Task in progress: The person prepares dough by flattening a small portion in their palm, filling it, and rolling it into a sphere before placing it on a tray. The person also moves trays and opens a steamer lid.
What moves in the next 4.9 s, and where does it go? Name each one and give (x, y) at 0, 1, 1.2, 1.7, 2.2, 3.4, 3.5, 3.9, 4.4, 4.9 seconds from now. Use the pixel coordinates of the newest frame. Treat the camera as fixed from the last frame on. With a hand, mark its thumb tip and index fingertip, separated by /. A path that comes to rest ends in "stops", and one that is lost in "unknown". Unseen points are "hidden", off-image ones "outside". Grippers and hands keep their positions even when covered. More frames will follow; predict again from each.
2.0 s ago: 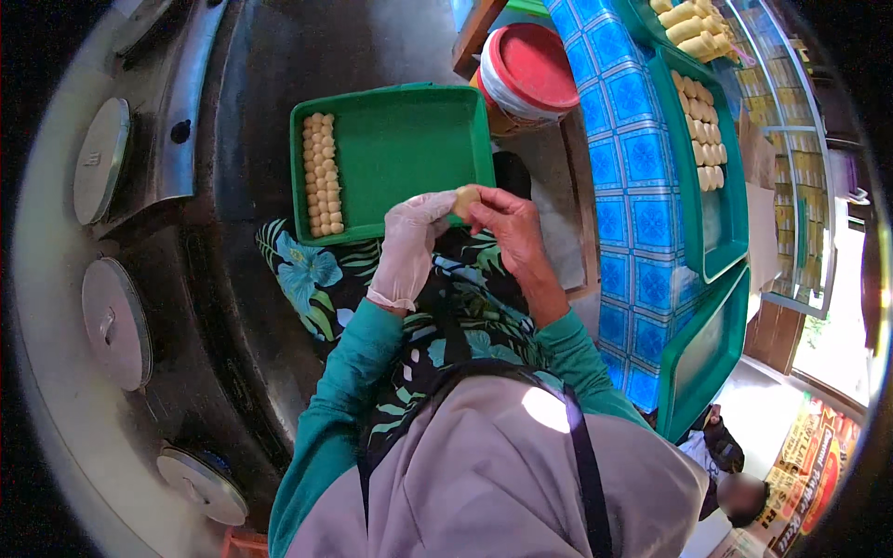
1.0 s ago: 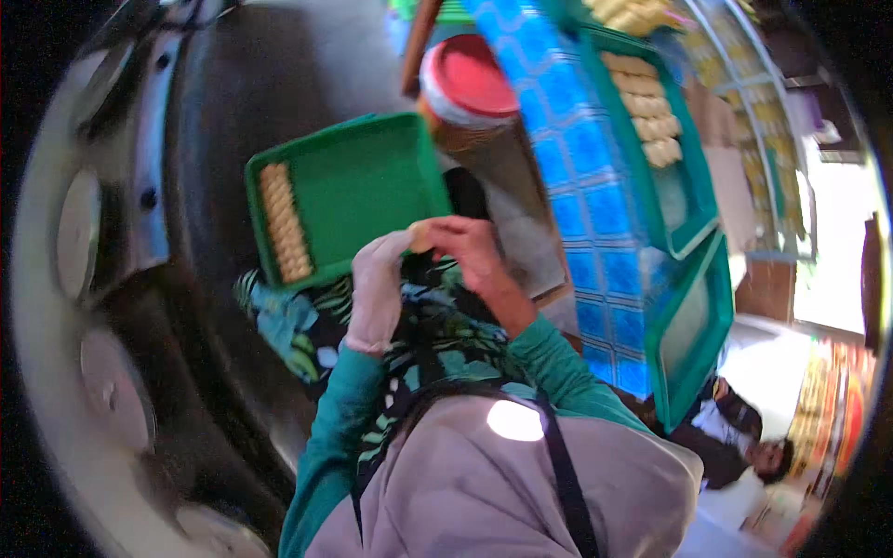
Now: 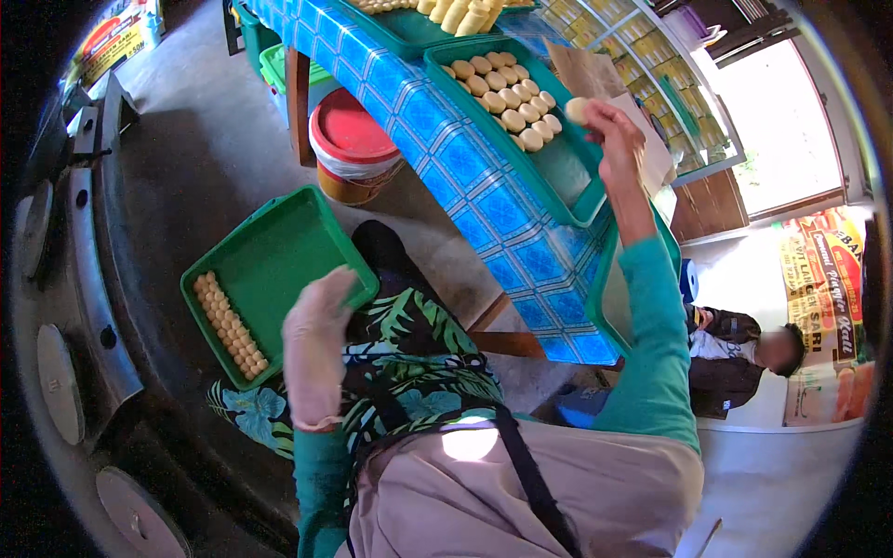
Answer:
round filled dough pastry: (578, 110) (555, 115) stops
pale dough wrapper: hidden hidden hidden (213, 274) (215, 259) (274, 303) (278, 305) (279, 309) (279, 307) (284, 299)
left hand: (328, 294)/(345, 274) (216, 370)/(232, 342) (200, 396)/(206, 366) (213, 389)/(230, 391) (219, 378)/(233, 376) (311, 317)/(289, 304) (309, 322)/(292, 307) (311, 327)/(306, 321) (309, 324)/(295, 314) (318, 314)/(292, 297)
right hand: (585, 117)/(586, 109) (577, 106)/(571, 103) (541, 75)/(535, 66) (232, 275)/(228, 268) (224, 241)/(227, 235) (256, 279)/(229, 276) (256, 275)/(229, 271) (250, 280)/(222, 281) (267, 271)/(240, 272) (326, 290)/(302, 292)

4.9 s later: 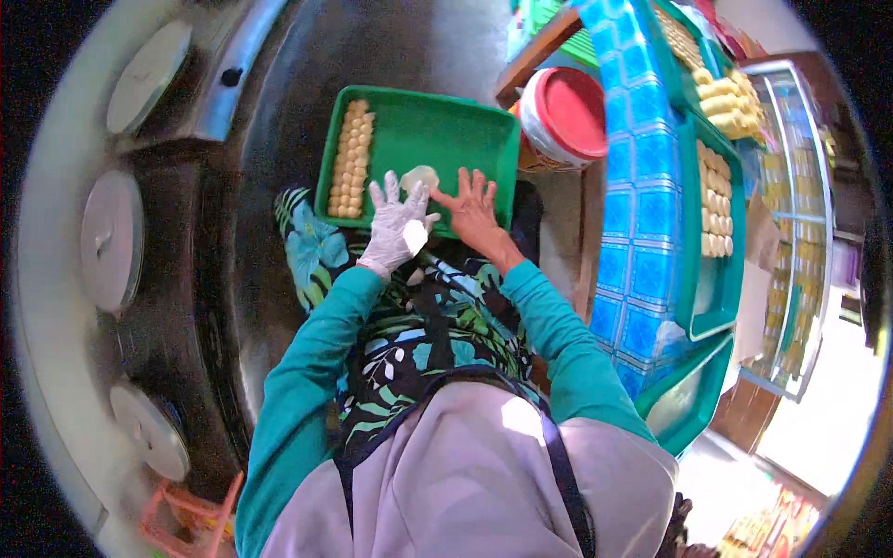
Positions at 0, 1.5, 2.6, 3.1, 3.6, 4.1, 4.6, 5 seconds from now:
yellow filling disc: hidden hidden hidden hidden hidden (531, 46) (458, 167) (453, 168)
right hand: (457, 206)/(437, 190) (692, 78)/(688, 33) (741, 123)/(733, 84) (747, 126)/(733, 103) (754, 121)/(749, 100) (544, 51)/(525, 35) (461, 176)/(459, 165) (445, 198)/(432, 179)

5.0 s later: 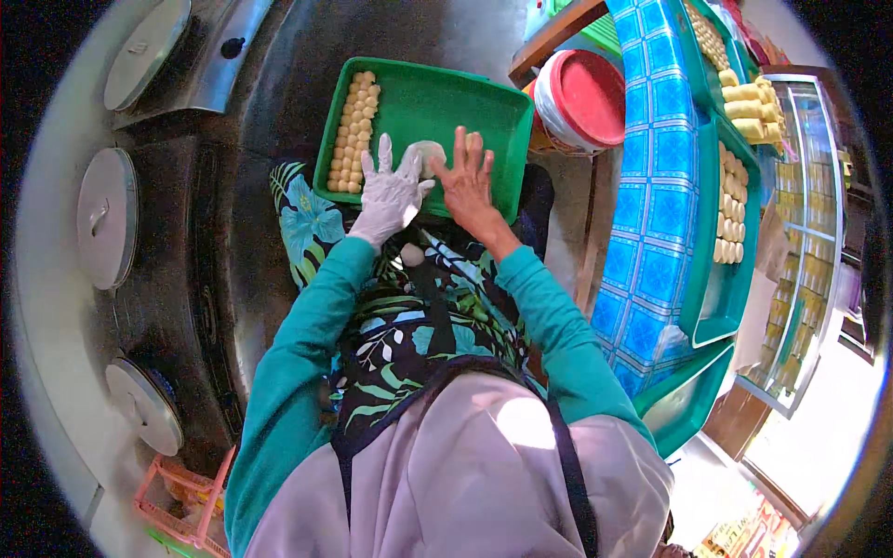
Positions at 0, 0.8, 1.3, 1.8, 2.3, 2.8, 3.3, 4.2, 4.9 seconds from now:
pale dough wrapper: (427, 158) (424, 160) (428, 153) (433, 153) (434, 157) (440, 153) (447, 152) (459, 136) (441, 156)
yellow filling disc: (463, 145) (450, 146) (428, 160) (431, 159) (433, 159) (436, 155) (429, 162) (386, 180) (391, 176)
left hand: (427, 185)/(418, 152) (396, 163)/(391, 156) (412, 157)/(402, 159) (423, 152)/(415, 148) (422, 145)/(428, 146) (429, 140)/(439, 136) (423, 136)/(445, 139) (383, 166)/(401, 159) (392, 164)/(405, 153)
right hand: (452, 176)/(440, 155) (451, 152)/(449, 126) (435, 162)/(440, 146) (423, 161)/(427, 157) (439, 155)/(439, 150) (452, 146)/(446, 149) (461, 141)/(457, 142) (462, 150)/(460, 138) (444, 147)/(443, 142)

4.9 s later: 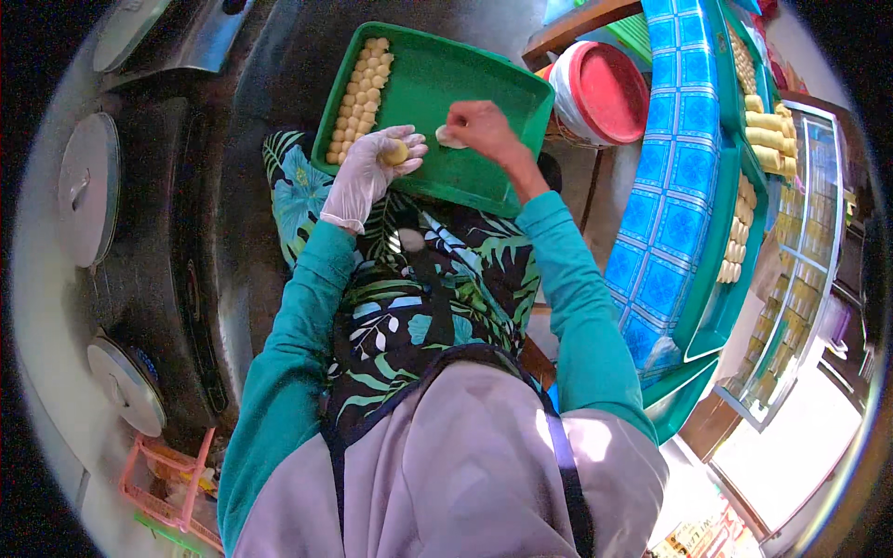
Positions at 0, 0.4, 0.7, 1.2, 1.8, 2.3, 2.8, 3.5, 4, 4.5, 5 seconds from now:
pale dough wrapper: (451, 135) (459, 133) (450, 136) (461, 128) (464, 123) (467, 129) (463, 128) stops
yellow filling disc: (395, 152) (411, 150) (405, 156) (408, 156) (436, 137) (487, 140) (492, 138) (474, 129) (463, 128) (454, 130) (453, 136)
left hand: (398, 140)/(412, 129) (415, 138)/(428, 129) (412, 146)/(423, 135) (413, 145)/(424, 136) (426, 124)/(421, 103) (458, 161)/(455, 120) (460, 175)/(457, 136) (437, 132)/(432, 132) (442, 126)/(443, 122) (436, 123)/(429, 107) (430, 134)/(430, 131)
right hand: (455, 126)/(453, 121) (480, 116)/(481, 115) (463, 120)/(465, 119) (470, 107)/(465, 101) (445, 138)/(441, 131) (493, 140)/(494, 134) (496, 138)/(498, 133) (484, 129)/(484, 125) (466, 125)/(469, 116) (458, 129)/(458, 123) (450, 130)/(451, 121)

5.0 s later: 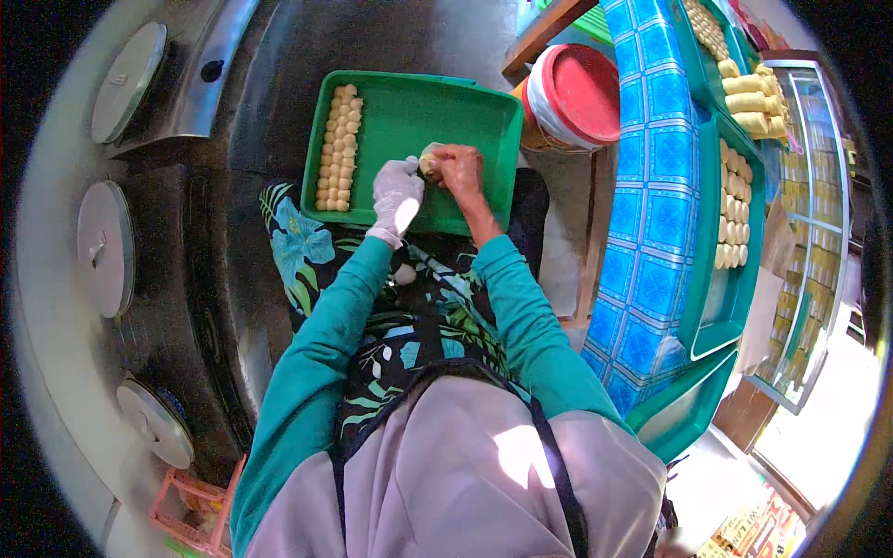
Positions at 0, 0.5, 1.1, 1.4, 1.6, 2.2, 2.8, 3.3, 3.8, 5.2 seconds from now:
pale dough wrapper: (430, 160) (434, 167) (415, 154) (420, 171) (439, 185) (427, 188) (430, 195) (427, 181) (413, 167) (433, 179)
left hand: (405, 168)/(406, 166) (427, 155)/(433, 151) (418, 153)/(418, 141) (420, 159)/(417, 145) (426, 174)/(436, 156) (446, 175)/(455, 150) (432, 175)/(438, 157) (422, 159)/(435, 147) (403, 149)/(419, 142) (414, 167)/(422, 157)
right hand: (424, 161)/(424, 152) (434, 156)/(430, 150) (431, 155)/(428, 146) (451, 189)/(440, 153) (474, 183)/(470, 156) (453, 166)/(448, 157) (455, 173)/(442, 172) (447, 146)/(425, 143) (428, 170)/(427, 151) (437, 199)/(443, 190)

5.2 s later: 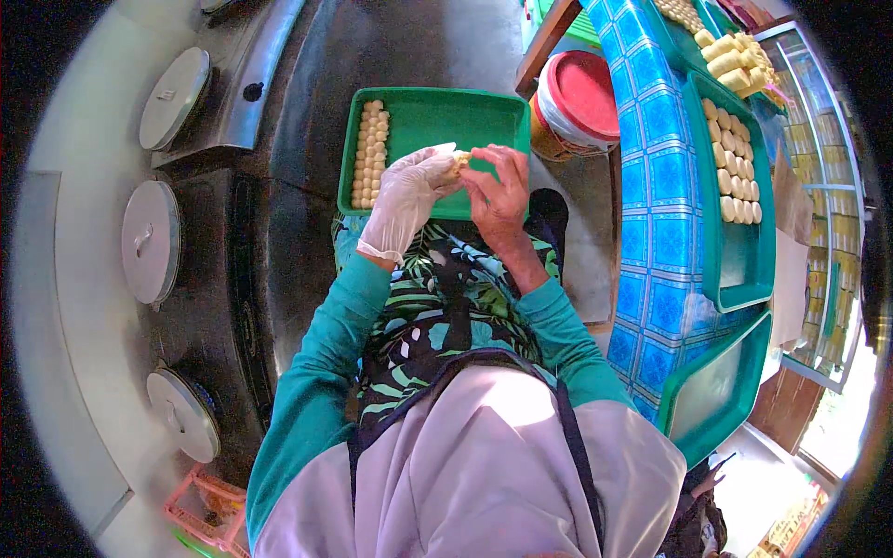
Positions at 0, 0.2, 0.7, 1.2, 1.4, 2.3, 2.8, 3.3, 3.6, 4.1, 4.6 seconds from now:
pale dough wrapper: (459, 160) (461, 162) (461, 167) (458, 176) (459, 179) (460, 183) (452, 168) (452, 174) (456, 175) (458, 174) (462, 168)
small dough scrap: hidden hidden hidden hidden hidden (476, 168) (484, 164) (493, 159) (493, 159) (493, 159) hidden
left hand: (443, 155)/(449, 149) (445, 155)/(453, 147) (459, 171)/(462, 160) (458, 172)/(466, 165) (459, 175)/(465, 166) (456, 174)/(460, 166) (442, 165)/(448, 151) (452, 176)/(456, 161) (455, 175)/(460, 166) (460, 173)/(462, 162) (428, 150)/(457, 136)
right hand: (464, 180)/(468, 170) (466, 175)/(472, 169) (470, 174)/(476, 163) (476, 186)/(474, 167) (475, 188)/(473, 173) (479, 169)/(478, 168) (465, 172)/(464, 162) (466, 179)/(466, 168) (471, 184)/(467, 172) (487, 180)/(468, 168) (479, 171)/(478, 128)

